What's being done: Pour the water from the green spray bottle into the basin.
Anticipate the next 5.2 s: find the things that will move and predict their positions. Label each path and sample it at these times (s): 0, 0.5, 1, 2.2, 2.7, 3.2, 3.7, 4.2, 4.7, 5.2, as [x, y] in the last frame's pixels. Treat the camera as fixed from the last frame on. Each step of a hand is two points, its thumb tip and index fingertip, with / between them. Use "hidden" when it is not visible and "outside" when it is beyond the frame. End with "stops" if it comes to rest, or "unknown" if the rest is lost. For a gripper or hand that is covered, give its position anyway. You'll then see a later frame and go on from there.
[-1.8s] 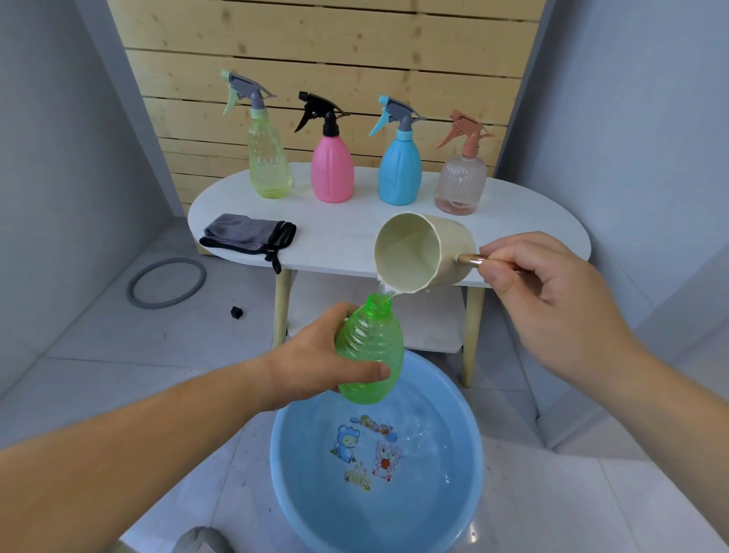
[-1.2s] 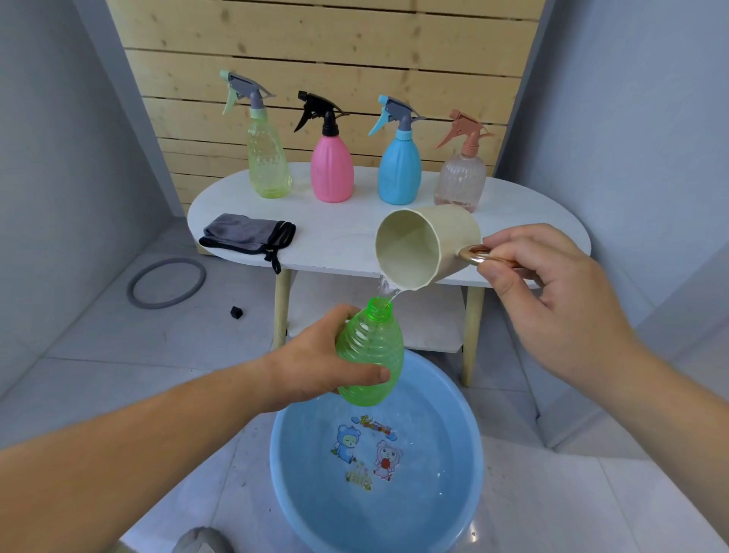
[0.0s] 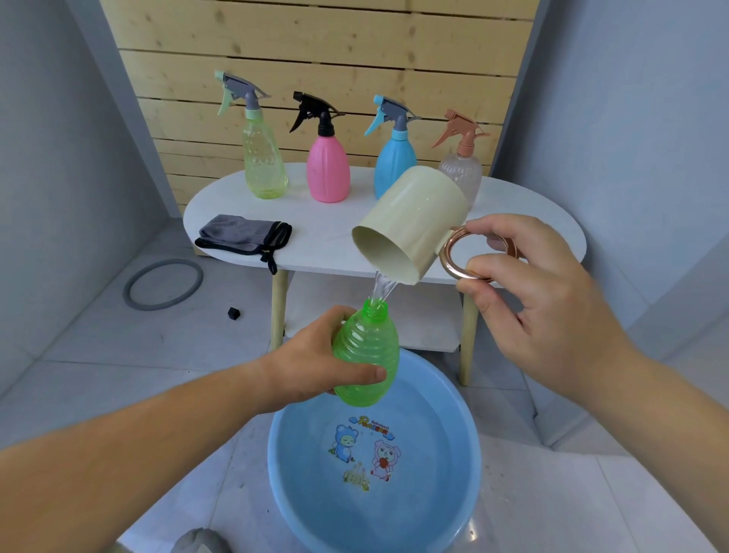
green ribbed spray bottle: [367, 355] [363, 351] [361, 365] [353, 347] [333, 323] [352, 339] [357, 341] [359, 344] stops
cream mug with ring handle: [412, 225] [404, 266] [405, 405] [395, 416] [398, 341] [415, 266] [409, 262] [410, 256] [414, 252] [418, 248]
left hand: [385, 375]/[370, 325] [380, 374]/[365, 323] [378, 391]/[367, 342] [369, 367]/[357, 326] [350, 344]/[340, 298] [370, 358]/[360, 310] [376, 359]/[363, 311] [379, 362]/[366, 314] [378, 362]/[368, 317] [382, 364]/[372, 318]
right hand: [469, 273]/[470, 273] [449, 290]/[444, 304] [423, 396]/[423, 406] [410, 410]/[412, 422] [438, 343]/[438, 364] [486, 281]/[470, 293] [473, 287]/[466, 307] [471, 283]/[461, 297] [475, 281]/[463, 288] [475, 284]/[466, 290]

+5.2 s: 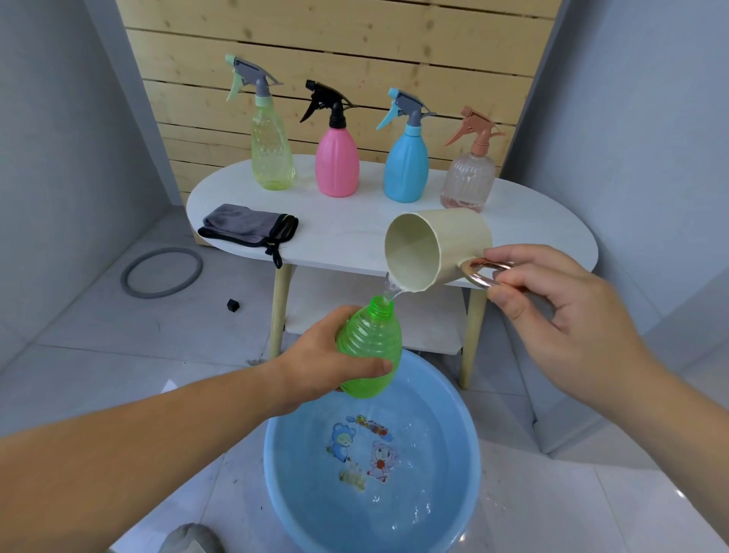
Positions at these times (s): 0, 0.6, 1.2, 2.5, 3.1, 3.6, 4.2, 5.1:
green ribbed spray bottle: [370, 348] [371, 349] [372, 350] [364, 352] [366, 353] [361, 349] [349, 324] [364, 337]
cream mug with ring handle: [436, 249] [436, 243] [428, 242] [407, 425] [407, 427] [392, 409] [421, 320] [420, 249]
left hand: [390, 366]/[380, 318] [390, 370]/[380, 321] [390, 369]/[379, 320] [380, 375]/[371, 334] [380, 373]/[375, 333] [379, 370]/[370, 328] [371, 350]/[360, 299] [384, 356]/[375, 306]
right hand: [495, 289]/[486, 295] [494, 291]/[482, 295] [483, 302]/[476, 305] [419, 417]/[422, 433] [416, 411]/[420, 428] [407, 404]/[410, 423] [470, 319]/[455, 334] [496, 279]/[480, 292]

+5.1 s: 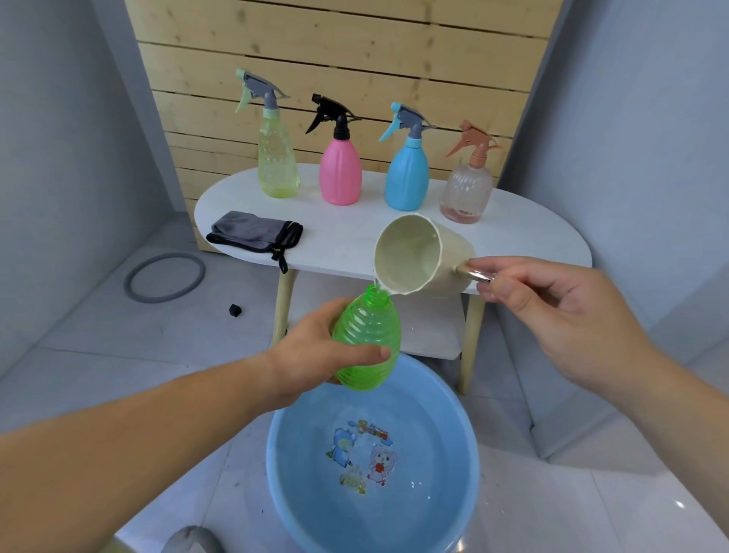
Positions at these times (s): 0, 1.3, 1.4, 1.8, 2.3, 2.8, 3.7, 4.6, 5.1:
green ribbed spray bottle: [368, 339] [372, 342] [372, 342] [372, 342] [372, 342] [373, 342] [371, 337] [385, 329] [414, 317]
cream mug with ring handle: [423, 255] [440, 248] [440, 249] [440, 252] [440, 253] [443, 251] [457, 324] [494, 292] [528, 236]
left hand: [387, 357]/[378, 310] [389, 361]/[382, 315] [391, 362]/[382, 314] [389, 361]/[382, 315] [391, 360]/[382, 314] [391, 360]/[382, 314] [393, 357]/[379, 312] [408, 349]/[392, 305] [431, 335]/[420, 297]
right hand: [494, 284]/[479, 296] [495, 283]/[481, 286] [490, 282]/[481, 286] [491, 289]/[478, 289] [489, 290]/[472, 290] [487, 292]/[472, 294] [478, 347]/[478, 354] [535, 280]/[525, 294] [565, 230]/[564, 243]

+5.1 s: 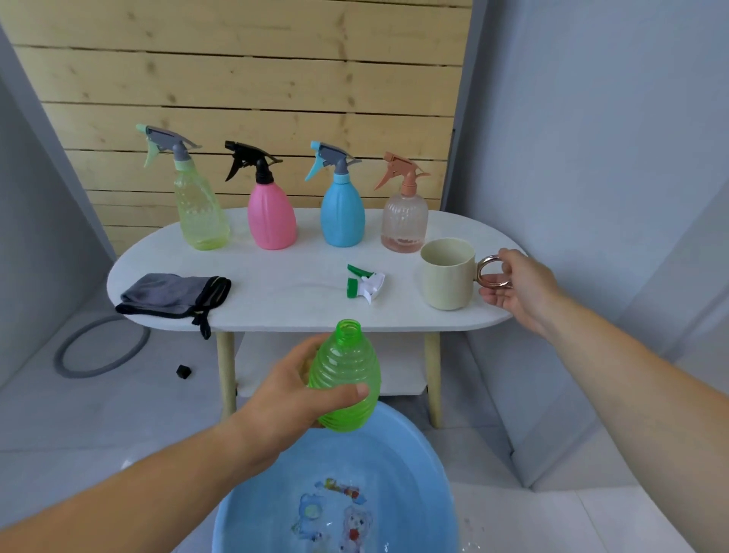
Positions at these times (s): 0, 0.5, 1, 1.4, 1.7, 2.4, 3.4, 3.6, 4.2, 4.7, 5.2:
green ribbed spray bottle: [345, 376] [348, 369] [335, 364] [308, 363] [294, 360] [296, 369] [304, 365] [309, 363] [327, 271] [333, 265] [332, 264]
cream mug with ring handle: [449, 274] [454, 274] [433, 270] stops
white and green spray head: [366, 284] [366, 284] [366, 284] [358, 283] [365, 257] [401, 176] [308, 273] [305, 275] [321, 191] [325, 200] [330, 198]
left hand: [362, 397]/[352, 350] [364, 388]/[355, 342] [352, 381]/[341, 337] [323, 379]/[315, 336] [311, 373]/[303, 332] [317, 381]/[307, 337] [323, 375]/[315, 334] [328, 374]/[320, 332] [343, 274]/[334, 244] [348, 268]/[340, 243] [348, 267]/[336, 240]
right hand: [499, 254]/[499, 267] [502, 252]/[494, 261] [394, 224]/[394, 236] [345, 296]/[354, 274] [343, 267]/[350, 250] [408, 223]/[393, 188] [307, 298]/[303, 250] [315, 297]/[292, 263] [325, 222]/[310, 182] [337, 225]/[314, 183] [339, 227]/[323, 182]

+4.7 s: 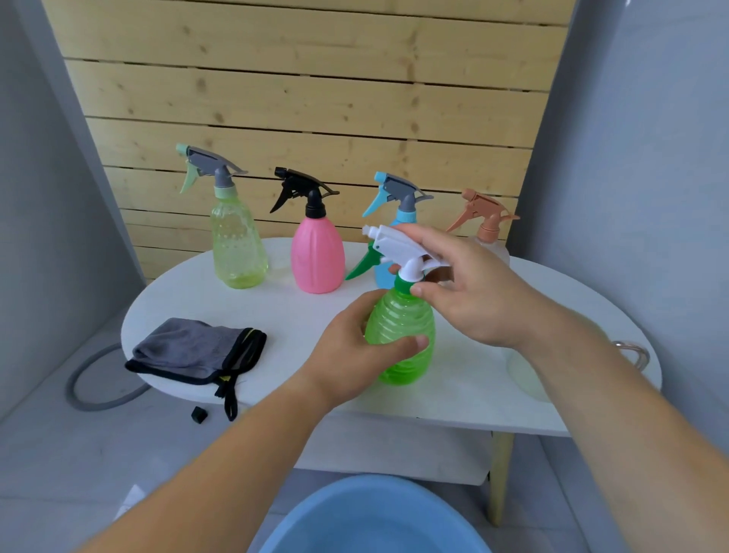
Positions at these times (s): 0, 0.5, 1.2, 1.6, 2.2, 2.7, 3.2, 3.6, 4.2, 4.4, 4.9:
white and green spray head: [399, 251] [405, 249] [403, 250] [401, 254] [416, 251] stops
left hand: [422, 341]/[409, 304] [422, 340]/[406, 300] [419, 338]/[406, 294] [435, 359]/[395, 297] [416, 361]/[413, 299] [422, 359]/[415, 300] [442, 357]/[409, 292] [444, 357]/[409, 291] stops
right hand: [413, 285]/[389, 229] [414, 287]/[398, 227] [419, 286]/[394, 227] [422, 287]/[390, 235] [424, 289]/[402, 235] [413, 289]/[394, 223] [409, 283]/[406, 218] [409, 284]/[400, 220] [409, 283]/[401, 222] [396, 282]/[400, 227] [400, 288]/[404, 257]

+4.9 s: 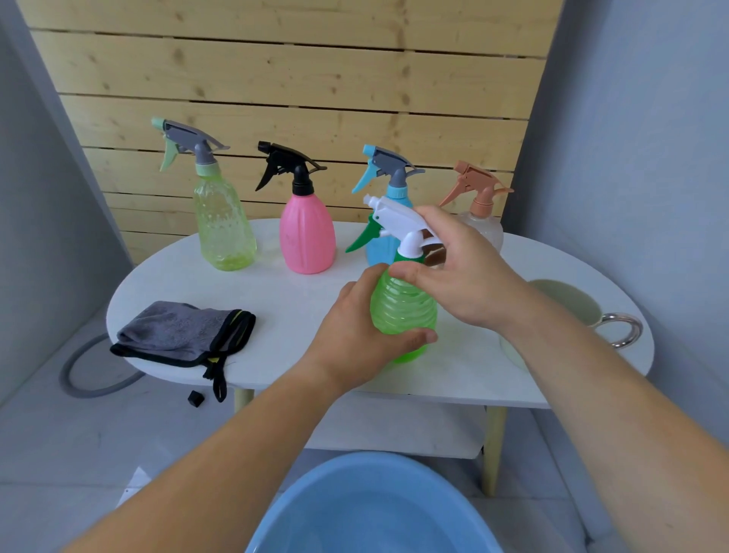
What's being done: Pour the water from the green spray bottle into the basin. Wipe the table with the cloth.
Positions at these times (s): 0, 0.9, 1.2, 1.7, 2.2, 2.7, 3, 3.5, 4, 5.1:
green ribbed spray bottle: [403, 312] [404, 309] [406, 312] [600, 173] [568, 247] [561, 248] stops
cream mug with ring handle: [556, 317] [556, 317] [556, 317] [556, 317] [556, 317] [556, 317] [556, 317] [556, 317] [556, 317] [539, 304]
white and green spray head: [399, 223] [404, 223] [407, 223] [653, 41] [590, 176] [576, 182] stops
gray cloth with black trim: [183, 335] [183, 335] [183, 335] [183, 335] [183, 335] [183, 335] [183, 335] [183, 335] [206, 324] [327, 324]
left hand: [439, 335]/[399, 267] [420, 350]/[397, 275] [415, 352]/[398, 286] [605, 210]/[592, 146] [570, 248]/[560, 229] [565, 245]/[541, 231] [569, 230]/[539, 238] [433, 249]/[438, 254] [239, 335]/[217, 312] [371, 344]/[339, 293]
right hand: [389, 264]/[394, 232] [397, 262]/[406, 238] [414, 278]/[412, 270] [623, 137]/[604, 131] [576, 229]/[573, 207] [569, 230]/[563, 211] [570, 226]/[586, 209] [617, 212]/[603, 226] [402, 328]/[401, 334] [617, 306]/[606, 313]

